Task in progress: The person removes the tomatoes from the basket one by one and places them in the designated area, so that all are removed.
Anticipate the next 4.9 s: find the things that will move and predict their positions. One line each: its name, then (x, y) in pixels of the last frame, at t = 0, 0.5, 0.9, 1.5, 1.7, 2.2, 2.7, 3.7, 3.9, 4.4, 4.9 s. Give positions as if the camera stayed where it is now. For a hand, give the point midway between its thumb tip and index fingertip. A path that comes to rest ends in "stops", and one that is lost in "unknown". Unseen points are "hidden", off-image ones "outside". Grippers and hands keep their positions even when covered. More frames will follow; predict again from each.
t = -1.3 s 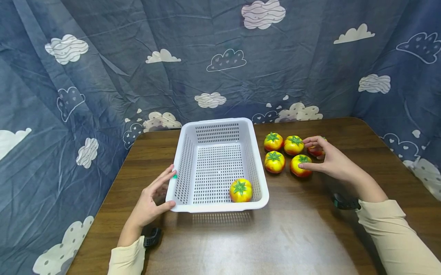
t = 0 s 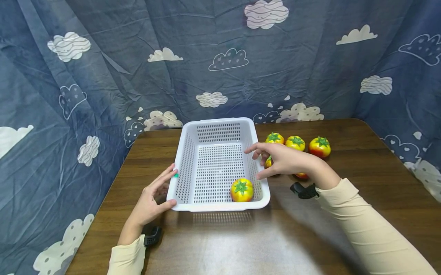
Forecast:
yellow-red tomato with green top: (242, 191) (242, 191) (242, 191) (241, 190) (240, 190) (231, 189) (223, 189) (215, 187) (213, 187) (207, 191) (203, 193)
right hand: (257, 164) (241, 171) (243, 183) (246, 187) (245, 186) (236, 184) (229, 182) (223, 180) (221, 179) (215, 185) (209, 190)

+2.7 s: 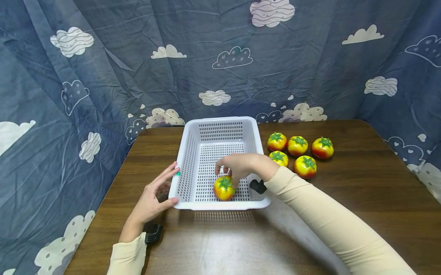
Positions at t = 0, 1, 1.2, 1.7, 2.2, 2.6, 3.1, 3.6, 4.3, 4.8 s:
yellow-red tomato with green top: (225, 188) (217, 186) (215, 186) (209, 190) (205, 192) (203, 193) (204, 190) (214, 182) (224, 173) (230, 169)
right hand: (232, 182) (225, 179) (223, 179) (217, 184) (211, 189) (210, 191) (210, 189) (220, 181) (231, 171) (238, 168)

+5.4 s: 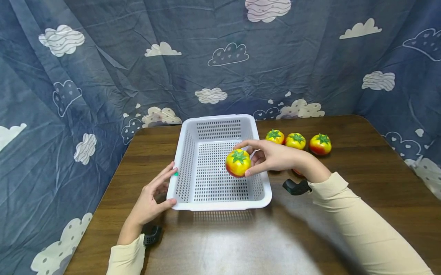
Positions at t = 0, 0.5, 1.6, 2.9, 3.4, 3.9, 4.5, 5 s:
yellow-red tomato with green top: (238, 163) (253, 161) (280, 161) (297, 165) (306, 166) (309, 167) (318, 164) (330, 164)
right hand: (246, 161) (261, 160) (289, 160) (304, 164) (315, 165) (318, 165) (327, 163) (338, 161)

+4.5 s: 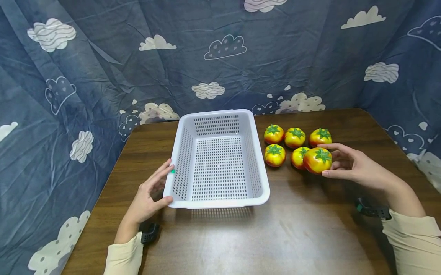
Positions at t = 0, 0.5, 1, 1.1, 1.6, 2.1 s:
yellow-red tomato with green top: (318, 160) (330, 160) (331, 162) (331, 162) (328, 162) (325, 159)
right hand: (327, 159) (339, 157) (339, 159) (338, 159) (334, 159) (334, 157)

